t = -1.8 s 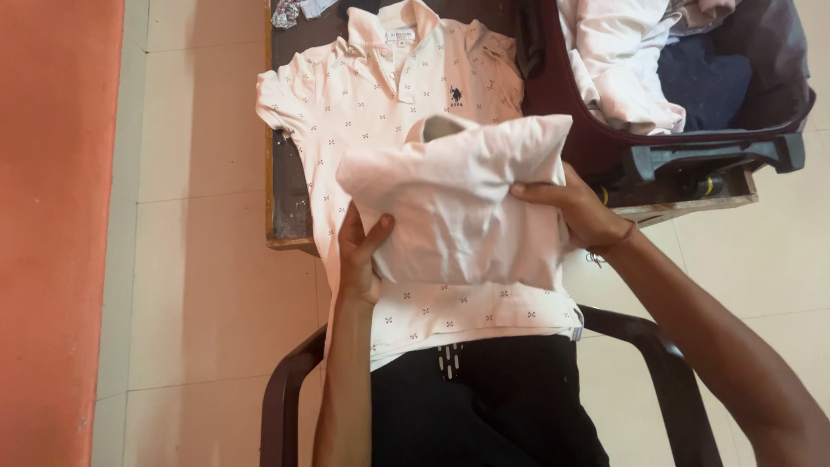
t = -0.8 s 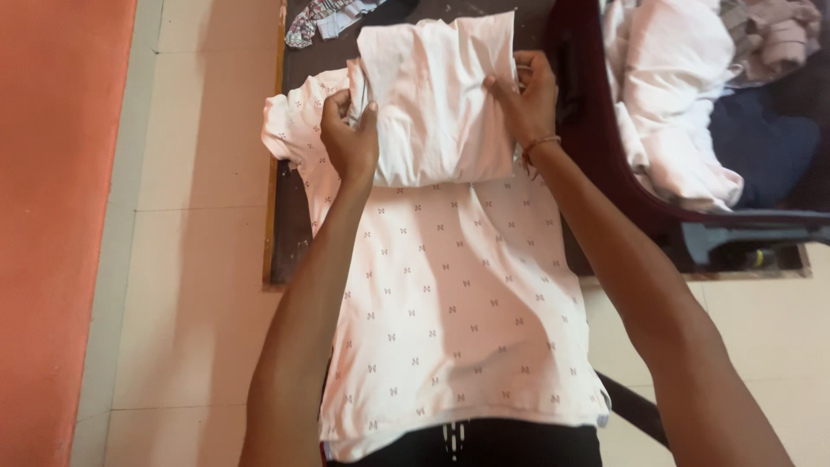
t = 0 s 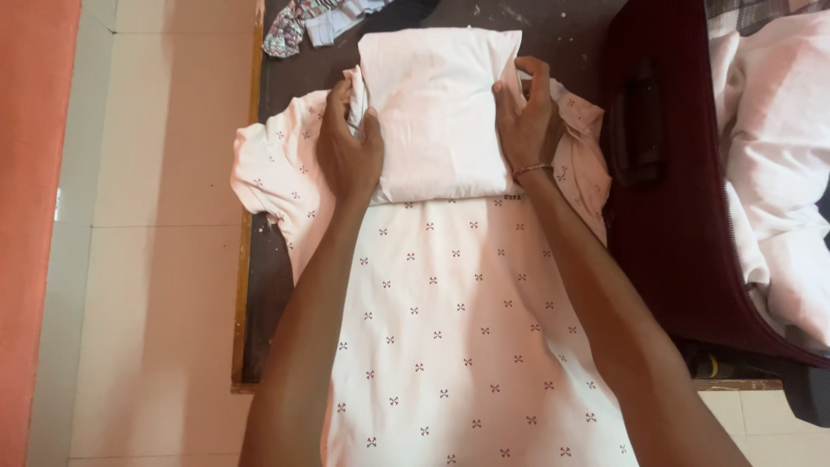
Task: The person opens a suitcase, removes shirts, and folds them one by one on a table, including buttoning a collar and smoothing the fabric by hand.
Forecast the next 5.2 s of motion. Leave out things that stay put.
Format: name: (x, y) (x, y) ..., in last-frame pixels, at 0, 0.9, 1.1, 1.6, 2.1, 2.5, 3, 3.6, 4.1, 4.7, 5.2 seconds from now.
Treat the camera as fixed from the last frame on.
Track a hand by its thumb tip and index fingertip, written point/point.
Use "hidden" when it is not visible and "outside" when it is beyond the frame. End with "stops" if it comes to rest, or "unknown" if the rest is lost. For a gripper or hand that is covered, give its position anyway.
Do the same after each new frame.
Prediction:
white long-sleeved button-up shirt: (437, 117) (433, 109) (432, 110) (433, 110) (455, 162) (460, 255) (448, 262) (450, 260) (454, 220) (456, 220) (465, 269)
left hand: (371, 113)/(347, 81) (373, 57)/(352, 5) (391, 44)/(374, 1) (405, 37)/(395, 24) (446, 120)/(433, 95) (424, 324)/(424, 315) (413, 383)/(414, 364) (392, 330)/(382, 303) (389, 250)/(373, 227) (406, 235)/(397, 231) (410, 309)/(418, 282)
right hand: (498, 85)/(522, 64) (503, 78)/(522, 62) (502, 76)/(522, 59) (498, 77)/(529, 53) (553, 103)/(587, 6) (534, 298)/(525, 275) (522, 386)/(511, 358) (526, 390)/(519, 355) (544, 304)/(548, 270) (516, 245)/(545, 214) (570, 295)/(578, 260)

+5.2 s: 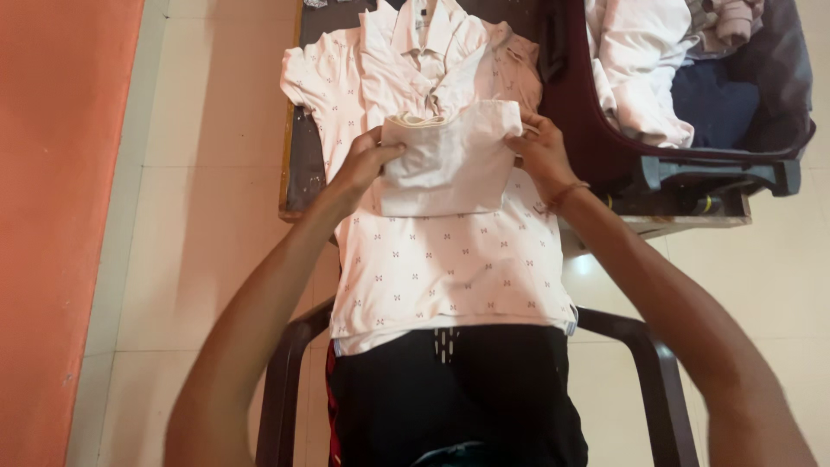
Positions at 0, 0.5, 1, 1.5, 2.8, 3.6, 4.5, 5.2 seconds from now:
white long-sleeved button-up shirt: (438, 123) (432, 182) (433, 202) (434, 202) (433, 192) (429, 191) (433, 192) (437, 182)
left hand: (401, 149)/(407, 140) (391, 291)/(405, 272) (399, 347)/(406, 306) (434, 315)/(428, 291) (503, 296)/(497, 267) (474, 335)/(468, 323) (462, 280)/(459, 268) (422, 117)/(420, 93)
right hand: (507, 136)/(514, 118) (509, 271)/(500, 269) (506, 315)/(502, 312) (494, 298)/(492, 285) (465, 209)/(461, 195) (484, 317)/(473, 294) (506, 290)/(509, 272) (519, 275)/(522, 269)

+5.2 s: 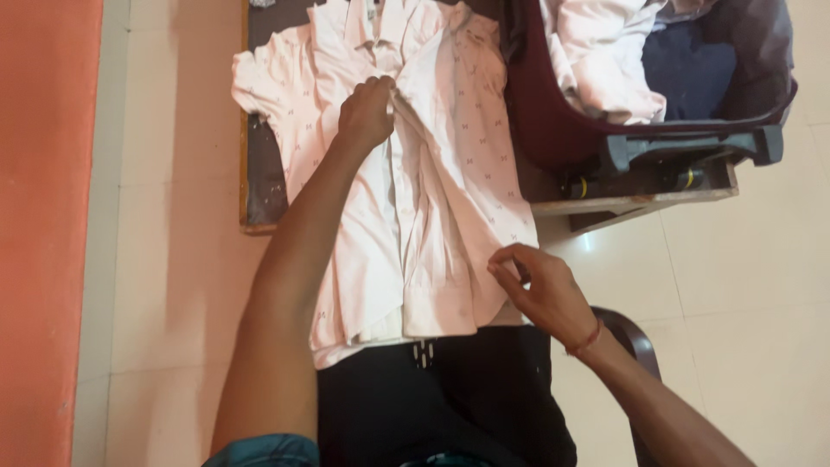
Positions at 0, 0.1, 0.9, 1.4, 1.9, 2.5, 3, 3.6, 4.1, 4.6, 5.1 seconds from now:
white long-sleeved button-up shirt: (409, 182) (411, 175) (418, 175) (417, 171) (408, 173) (408, 175) (408, 185) (410, 199) (407, 196) (409, 189) (409, 198)
left hand: (393, 116)/(389, 91) (398, 115)/(390, 89) (477, 52)/(467, 55) (501, 65)/(493, 68) (487, 120)/(482, 94) (439, 312)/(431, 268) (433, 310)/(431, 276) (449, 283)/(444, 266) (448, 274)/(448, 267) (440, 264)/(445, 265) (438, 262)/(440, 261)
right hand: (491, 271)/(495, 264) (495, 271)/(497, 263) (528, 288)/(535, 266) (536, 294)/(542, 278) (535, 288)/(538, 271) (504, 272)/(512, 255) (473, 289)/(481, 273) (457, 276)/(464, 263) (452, 278)/(450, 264) (440, 286)/(447, 257) (445, 272)/(454, 252)

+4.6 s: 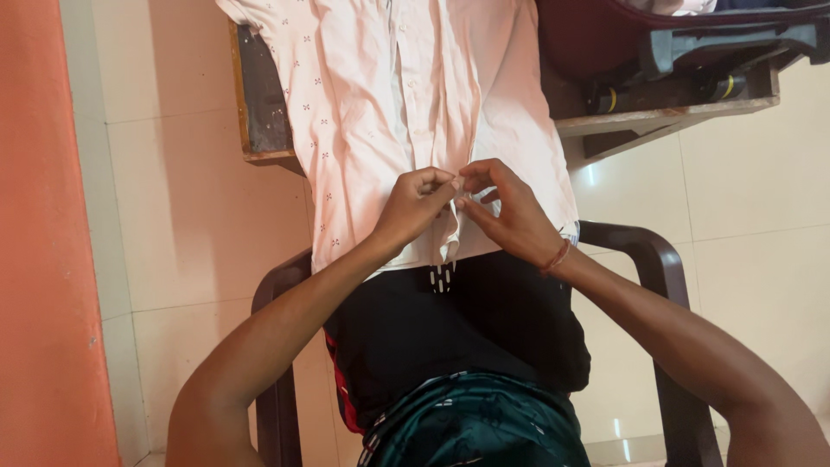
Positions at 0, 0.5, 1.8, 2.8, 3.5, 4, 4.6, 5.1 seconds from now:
white long-sleeved button-up shirt: (421, 101) (422, 111) stops
left hand: (457, 183)/(460, 186) (454, 182)/(455, 181) (460, 188)/(459, 183) (464, 191)/(457, 185) (459, 179)/(457, 180) (457, 178)/(460, 189) (430, 160)/(439, 171) (493, 244)/(470, 202)
right hand: (459, 203)/(465, 173) (464, 189)/(472, 168) (470, 187)/(470, 175) (469, 185)/(474, 180) (469, 187)/(472, 176) (470, 178)/(477, 172) (482, 166)/(492, 155) (479, 166)/(483, 156)

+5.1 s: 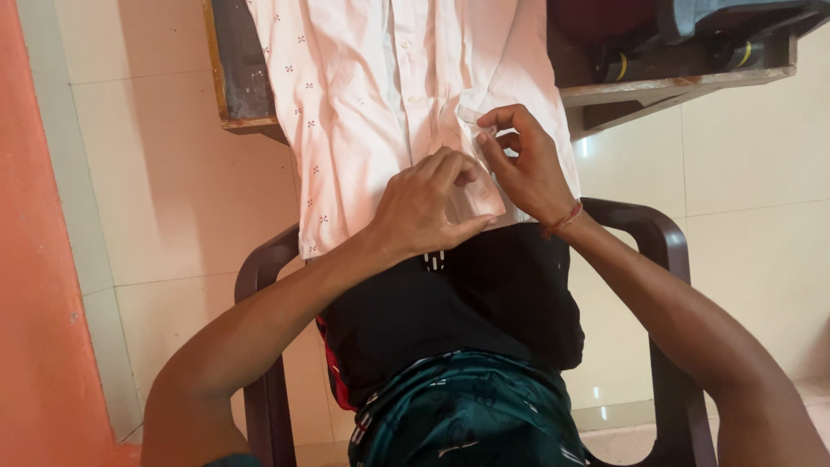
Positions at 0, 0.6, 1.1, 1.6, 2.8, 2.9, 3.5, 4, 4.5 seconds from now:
left hand: (492, 222)/(470, 176) (472, 168)/(468, 169) (451, 150)/(452, 167) (457, 148)/(459, 147) (438, 135)/(435, 130) (434, 137)/(435, 129) (450, 161)/(459, 130) (451, 138)/(444, 135) (459, 139)/(451, 137)
right hand: (482, 137)/(486, 126) (475, 143)/(473, 127) (465, 163)/(458, 130) (465, 160)/(465, 131) (466, 166)/(465, 152) (468, 161)/(468, 146) (468, 178)/(474, 142) (472, 155)/(485, 150) (481, 145)/(479, 138)

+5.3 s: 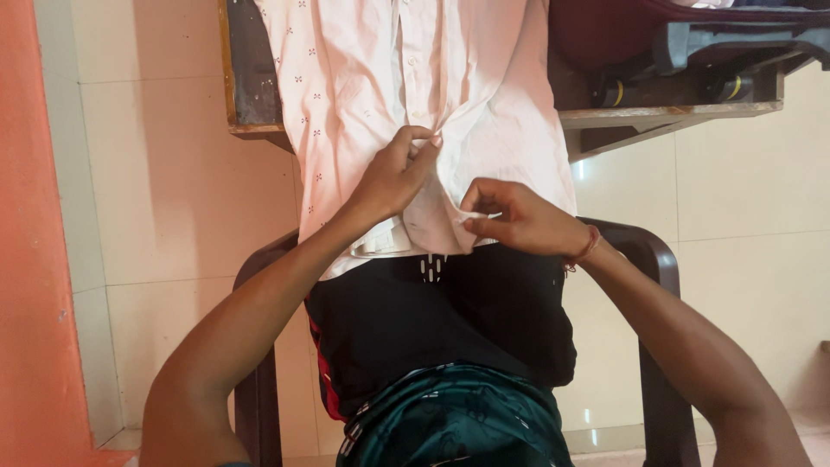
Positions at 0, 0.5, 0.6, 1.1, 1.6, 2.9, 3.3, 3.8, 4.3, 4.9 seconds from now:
white long-sleeved button-up shirt: (421, 88) (423, 92) (422, 92) (423, 92) (426, 85) (428, 79) (423, 94) (425, 86) (425, 79) (421, 69)
left hand: (441, 150)/(429, 140) (467, 183)/(480, 168) (466, 180)/(480, 172) (462, 167)/(449, 158) (450, 157)/(446, 153) (400, 244)/(428, 186) (397, 225)/(409, 191) (364, 205)/(353, 180) (344, 175)/(339, 179) (322, 188)/(290, 166)
right hand: (466, 224)/(468, 220) (461, 214)/(479, 203) (470, 215)/(476, 207) (481, 228)/(471, 221) (629, 122)/(636, 103) (514, 167)/(525, 114) (472, 196)/(468, 155) (473, 189)/(465, 160) (474, 194)/(466, 174) (476, 197)/(468, 183)

